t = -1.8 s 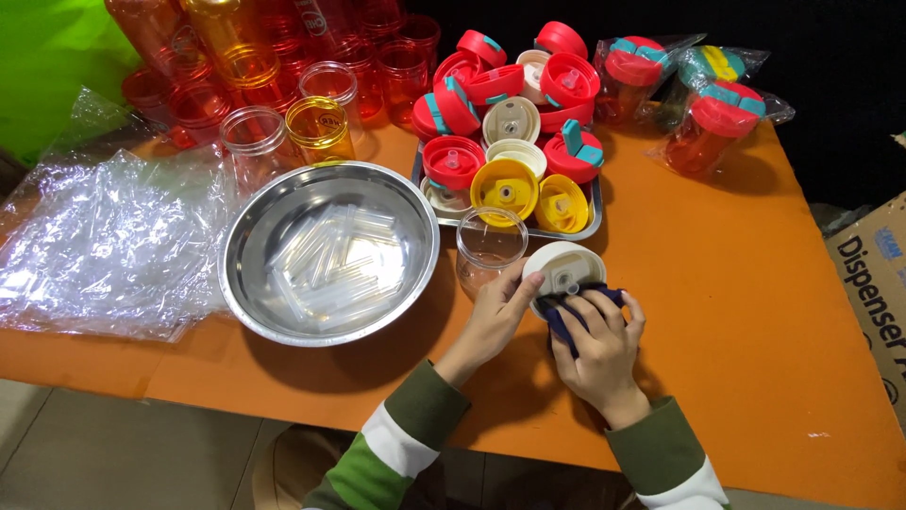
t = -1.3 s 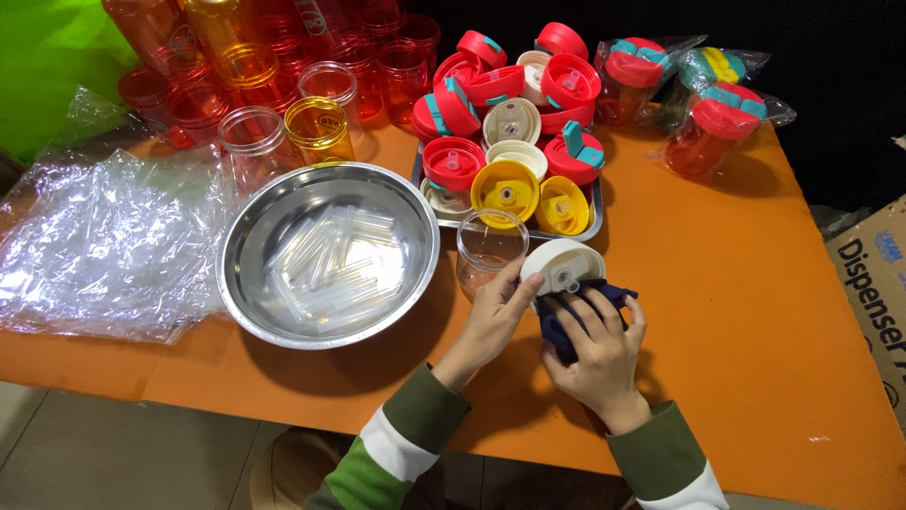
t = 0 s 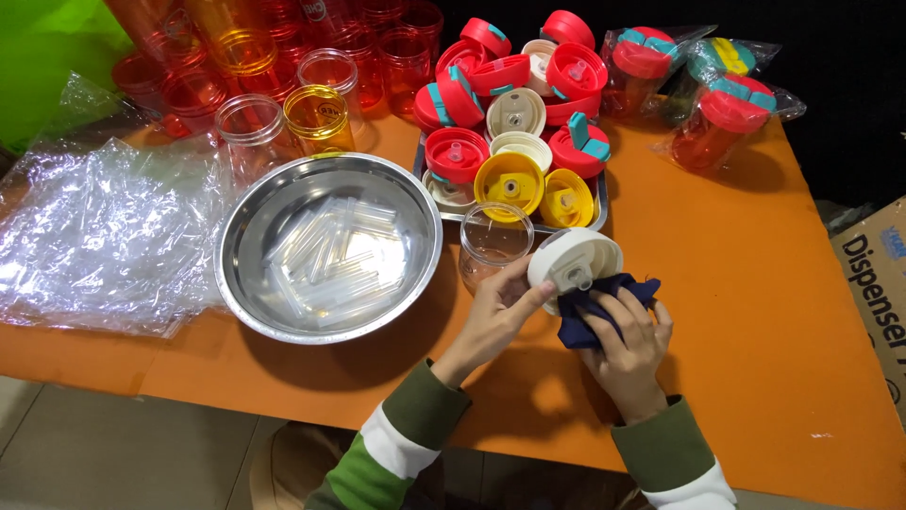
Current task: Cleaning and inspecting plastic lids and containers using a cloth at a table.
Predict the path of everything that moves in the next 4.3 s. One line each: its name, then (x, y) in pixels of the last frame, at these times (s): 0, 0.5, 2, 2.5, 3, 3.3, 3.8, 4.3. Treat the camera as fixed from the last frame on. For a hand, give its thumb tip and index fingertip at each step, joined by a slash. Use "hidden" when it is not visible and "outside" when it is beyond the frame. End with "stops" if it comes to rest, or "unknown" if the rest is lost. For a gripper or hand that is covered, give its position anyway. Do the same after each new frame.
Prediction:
white lid with gray flip tab: (575, 269) (584, 267) (607, 277) (581, 280) (578, 286) (594, 284) (595, 280) (564, 278)
navy blue cloth: (600, 307) (598, 314) (606, 322) (593, 326) (594, 326) (595, 325) (602, 324) (582, 323)
left hand: (553, 282)/(557, 246) (562, 287)/(568, 257) (574, 308)/(589, 286) (551, 282)/(556, 263) (554, 278)/(563, 293) (582, 307)/(581, 298) (588, 325)/(578, 290) (560, 288)/(549, 270)
right hand: (585, 315)/(580, 311) (579, 323)/(580, 313) (589, 330)/(592, 312) (578, 326)/(571, 321) (574, 333)/(575, 322) (584, 328)/(579, 317) (588, 327)/(586, 328) (573, 328)/(567, 326)

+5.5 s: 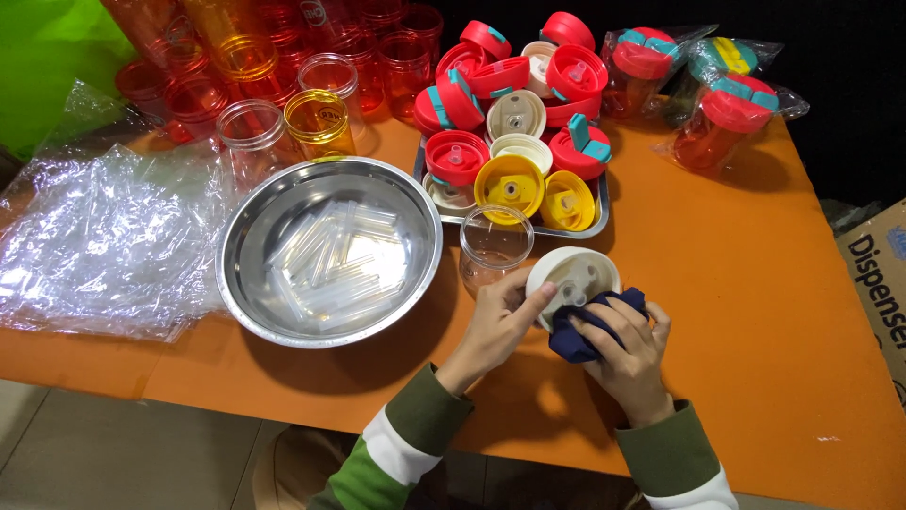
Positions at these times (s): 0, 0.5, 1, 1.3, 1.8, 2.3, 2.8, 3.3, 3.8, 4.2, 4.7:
navy blue cloth: (592, 323) (662, 295) (664, 303) (652, 306) (655, 302) (660, 291) (652, 288) (651, 290) (627, 306) (610, 320) (668, 302)
clear plastic straw: hidden hidden hidden hidden hidden hidden hidden (402, 224) (593, 315) (607, 318) (624, 322)
left hand: (557, 283)/(562, 272) (548, 277)/(553, 263) (558, 320)/(549, 288) (556, 301)/(553, 292) (584, 331)/(570, 294) (411, 245)/(414, 230) (401, 256)/(399, 251) (415, 202)/(413, 183) (608, 325)/(594, 316) (600, 341)/(589, 336) (600, 334)/(587, 335)
right hand: (581, 326)/(571, 323) (673, 300)/(669, 279) (680, 281)/(682, 271) (663, 286)/(668, 272) (661, 275)/(669, 285) (694, 273)/(690, 284) (676, 279)/(659, 289) (678, 279)/(658, 297) (628, 318)/(635, 278) (614, 314)/(609, 339) (701, 292)/(672, 322)

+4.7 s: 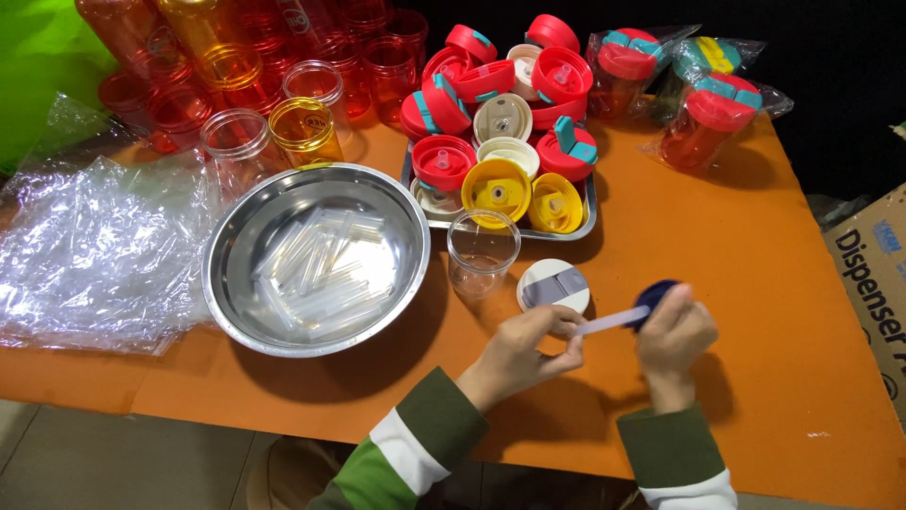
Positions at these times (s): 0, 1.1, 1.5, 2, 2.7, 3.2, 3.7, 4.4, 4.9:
navy blue cloth: (655, 300) (610, 327) (586, 355) (596, 351) (624, 344) (610, 323) (592, 333) (589, 344) (576, 341)
clear plastic straw: (612, 322) (613, 271) (564, 301) (563, 300) (582, 316) (589, 297) (573, 299) (564, 308) (546, 315)
left hand: (587, 335)/(574, 335) (571, 323)/(573, 306) (571, 308)/(574, 293) (573, 307)/(569, 298) (578, 320)/(564, 311) (573, 320)/(570, 305) (581, 338)/(569, 324) (570, 304)/(571, 286) (527, 304)/(527, 292)
right hand: (688, 289)/(661, 320) (624, 280)/(605, 311) (570, 315)/(571, 339) (576, 305)/(583, 336) (608, 288)/(613, 337) (633, 285)/(605, 289) (589, 296)/(571, 303) (579, 316)/(582, 347) (561, 335)/(573, 331)

